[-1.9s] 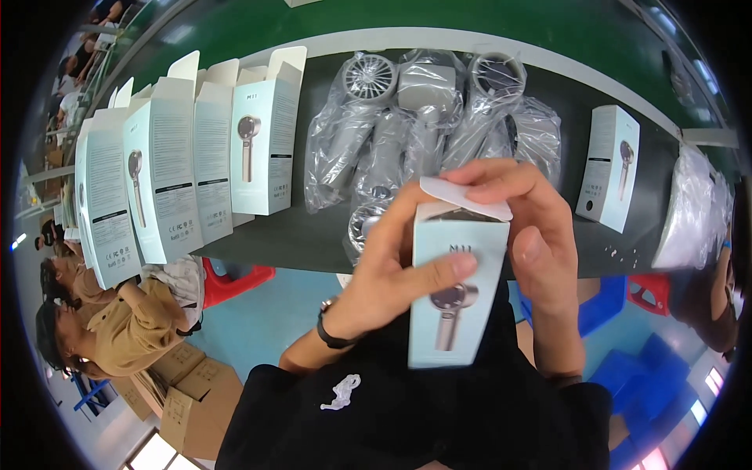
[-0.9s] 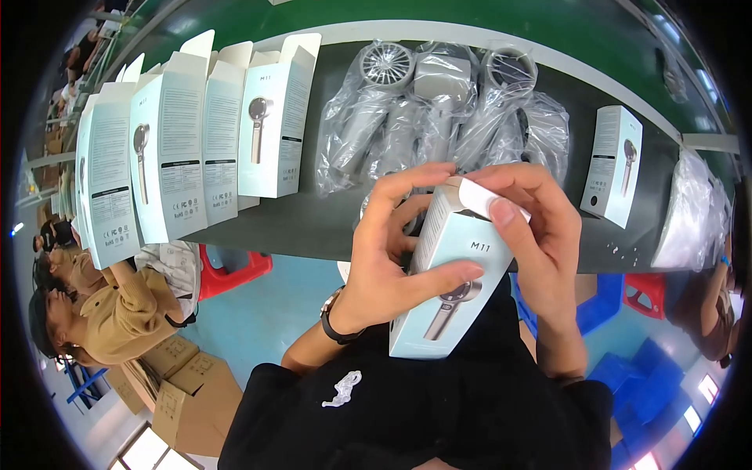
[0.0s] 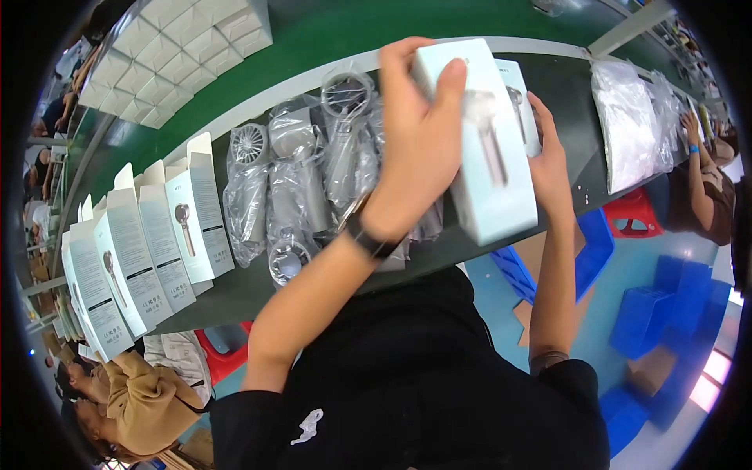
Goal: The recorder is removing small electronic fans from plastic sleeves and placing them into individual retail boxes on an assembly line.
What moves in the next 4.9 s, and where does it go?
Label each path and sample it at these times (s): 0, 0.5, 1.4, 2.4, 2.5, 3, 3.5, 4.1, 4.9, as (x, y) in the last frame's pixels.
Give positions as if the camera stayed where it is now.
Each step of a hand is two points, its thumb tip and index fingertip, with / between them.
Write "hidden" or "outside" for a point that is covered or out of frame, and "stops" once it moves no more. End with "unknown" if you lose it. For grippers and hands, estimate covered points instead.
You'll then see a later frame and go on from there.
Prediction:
light blue M11 fan box: (479, 141) (482, 124) hidden (498, 105) stops
light blue M11 fan box: (96, 288) (96, 288) (96, 288) (298, 232) (287, 229) (286, 245) (265, 287) (276, 256) (260, 255)
grey handheld fan in plastic sleeve: (395, 140) (395, 140) (438, 154) (491, 216) (483, 217) (474, 230) (491, 234) (518, 223) (294, 206)
left hand: (455, 75)/(429, 47) (482, 121)/(461, 83) (100, 308)/(67, 313) (262, 268)/(243, 202) (258, 269)/(233, 201) (259, 270)/(235, 214) (254, 315)/(200, 250) (254, 279)/(237, 213) (254, 293)/(218, 229)
right hand: (504, 138)/(533, 96) (514, 148)/(532, 111) (429, 125)/(431, 69) (519, 218)/(549, 195) (509, 225)/(544, 195) (507, 236)/(519, 201) (552, 240)/(545, 228) (583, 210)/(614, 123) (358, 201)/(344, 126)

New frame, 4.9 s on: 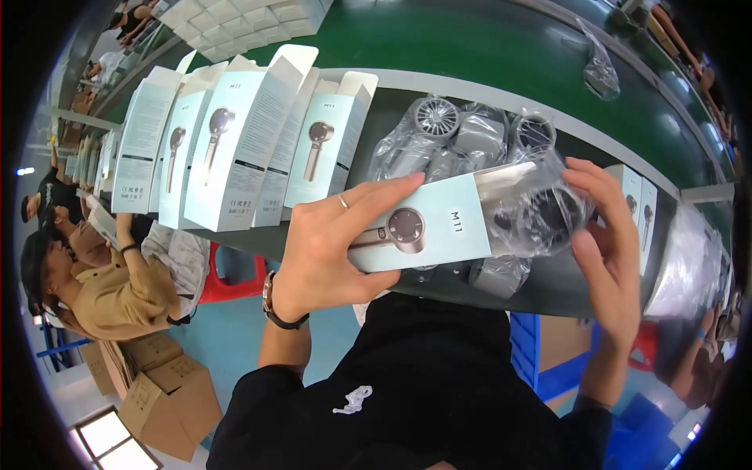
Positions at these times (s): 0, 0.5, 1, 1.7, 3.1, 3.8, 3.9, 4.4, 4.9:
light blue M11 fan box: (423, 226) (448, 212) (438, 198) (499, 231) (475, 294) (598, 284) (597, 271) (611, 216) hidden
grey handheld fan in plastic sleeve: (529, 214) (541, 174) (524, 179) (501, 185) hidden hidden hidden hidden hidden
left hand: (387, 257)/(421, 180) (414, 249)/(433, 169) (420, 233)/(410, 152) (484, 303)/(453, 164) (479, 310)/(466, 222) (595, 265)/(600, 221) (600, 230)/(596, 193) (609, 247)/(609, 184) (338, 76)/(304, 24)
right hand: (567, 239)/(573, 177) (545, 188)/(559, 145) (512, 160)/(509, 146) (512, 259)/(557, 162) (505, 255)/(492, 237) (597, 273)/(614, 245) (624, 253)/(641, 233) (639, 251)/(651, 232) (498, 19)/outside

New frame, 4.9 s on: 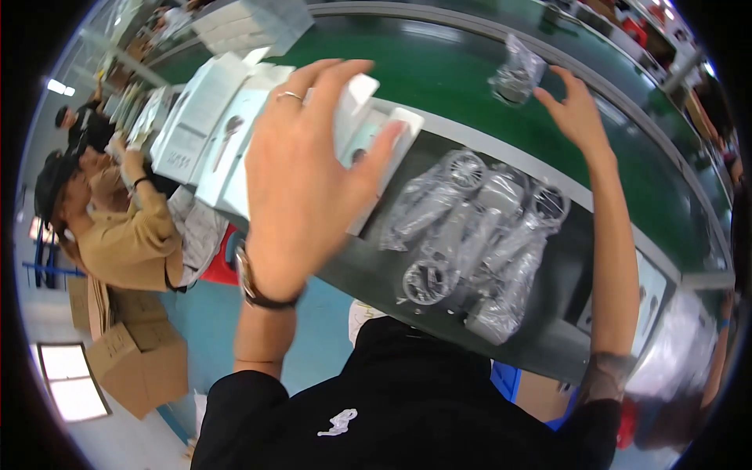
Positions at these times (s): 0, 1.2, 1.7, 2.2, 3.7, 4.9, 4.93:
light blue M11 fan box: hidden (433, 216) (482, 280) (489, 290) (469, 347) (525, 347) (541, 342)
grey handheld fan in plastic sleeve: (517, 73) (633, 280) (572, 289) (565, 268) (473, 324) hidden hidden
left hand: (387, 134)/(368, 78) (404, 230)/(418, 172) (454, 291)/(499, 247) (482, 347)/(474, 231) (475, 362)/(494, 287) (522, 333)/(538, 282) (538, 321)/(548, 271)
right hand: (539, 90)/(555, 68) (667, 382)/(664, 334) (578, 312)/(601, 244) (568, 283)/(574, 220) (480, 360)/(491, 321) (587, 343)/(607, 327) (614, 339)/(634, 326)

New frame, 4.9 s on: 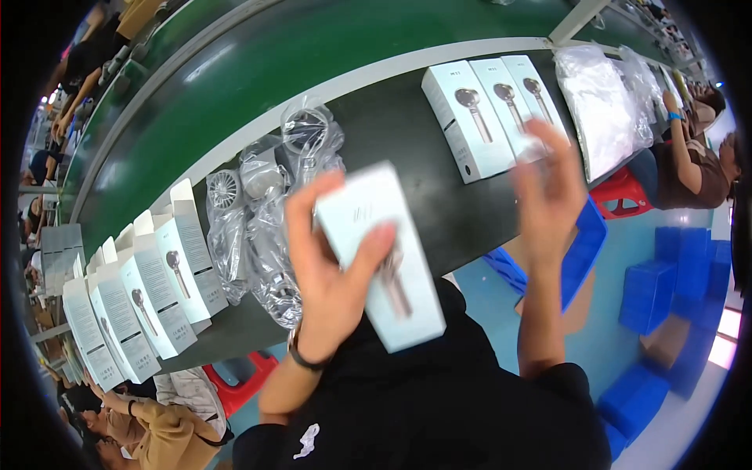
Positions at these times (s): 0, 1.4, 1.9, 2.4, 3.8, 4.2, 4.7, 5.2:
light blue M11 fan box: (382, 258) (447, 129) stops
light blue M11 fan box: (189, 264) (189, 264) (197, 224) (213, 325) (286, 313) (306, 316) (321, 334) (331, 324)
grey handheld fan in plastic sleeve: hidden outside outside (433, 136) (252, 291) (304, 302) hidden hidden
left hand: (383, 231)/(335, 182) (271, 284)/(244, 233) (226, 250)/(176, 232) (236, 340)/(172, 320) (334, 345)/(240, 284) (353, 348)/(236, 290) (347, 359)/(314, 301) (378, 342)/(285, 268)
right hand: (516, 161)/(527, 126) outside unknown

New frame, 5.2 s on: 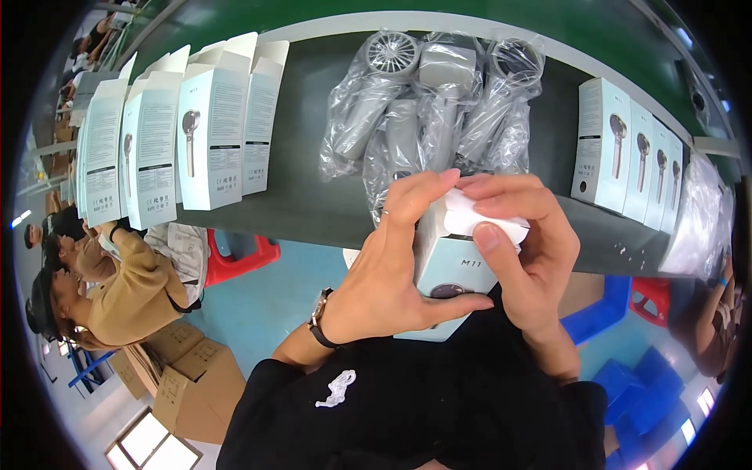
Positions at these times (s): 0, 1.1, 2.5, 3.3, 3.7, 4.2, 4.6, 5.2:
light blue M11 fan box: (456, 264) (590, 133) hidden (601, 139) stops
light blue M11 fan box: (149, 155) (149, 155) (120, 142) (380, 222) (422, 250) (445, 230) (437, 255) (457, 256)
grey handheld fan in plastic sleeve: hidden hidden hidden (553, 180) (497, 176) (454, 197) hidden hidden
left hand: (477, 304)/(450, 179) (574, 204)/(607, 114) (147, 165)/(87, 155) (345, 250)/(340, 212) (435, 317)/(404, 173) (462, 299)/(393, 156) (464, 278)/(460, 200) (484, 288)/(446, 169)
right hand: (476, 234)/(483, 213) (657, 211)/(675, 199) unknown

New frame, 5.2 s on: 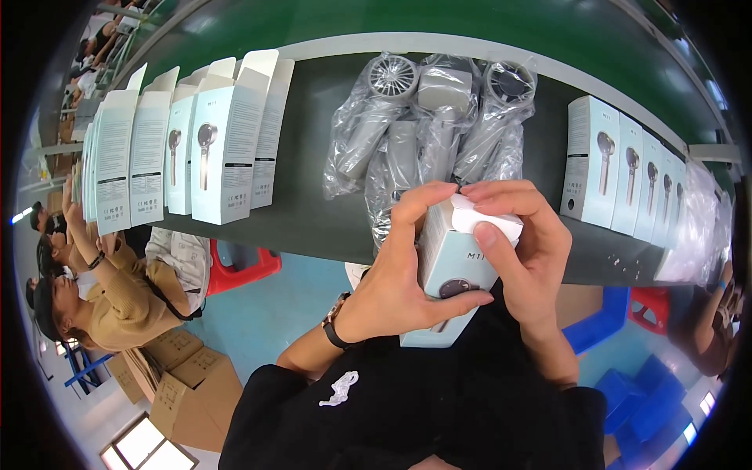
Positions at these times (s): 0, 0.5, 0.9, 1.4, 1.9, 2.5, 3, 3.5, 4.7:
light blue M11 fan box: (452, 270) (488, 265) (658, 222) (686, 202) (682, 203) (682, 203) (682, 203) (682, 203) hidden
light blue M11 fan box: (222, 153) (222, 153) (222, 153) (222, 153) (222, 153) (222, 153) (222, 153) (222, 153) (322, 212)
grey handheld fan in plastic sleeve: (505, 159) (505, 159) (505, 159) (505, 159) (505, 159) (519, 218) (511, 227) (423, 219) (541, 163)
left hand: (479, 300)/(443, 189) (475, 275)/(458, 204) (604, 252)/(567, 118) (392, 189)/(341, 122) (389, 261)/(346, 210) (465, 311)/(468, 250) (487, 228)/(531, 177) (461, 274)/(481, 190) (297, 239)/(258, 217)
right hand: (482, 228)/(482, 214) (485, 262)/(478, 225) (600, 264)/(657, 216) (678, 222)/(695, 190) (506, 228)/(542, 162) (486, 302)/(565, 262) (592, 295)/(588, 192) (443, 317)/(441, 152) (679, 217)/(662, 137)

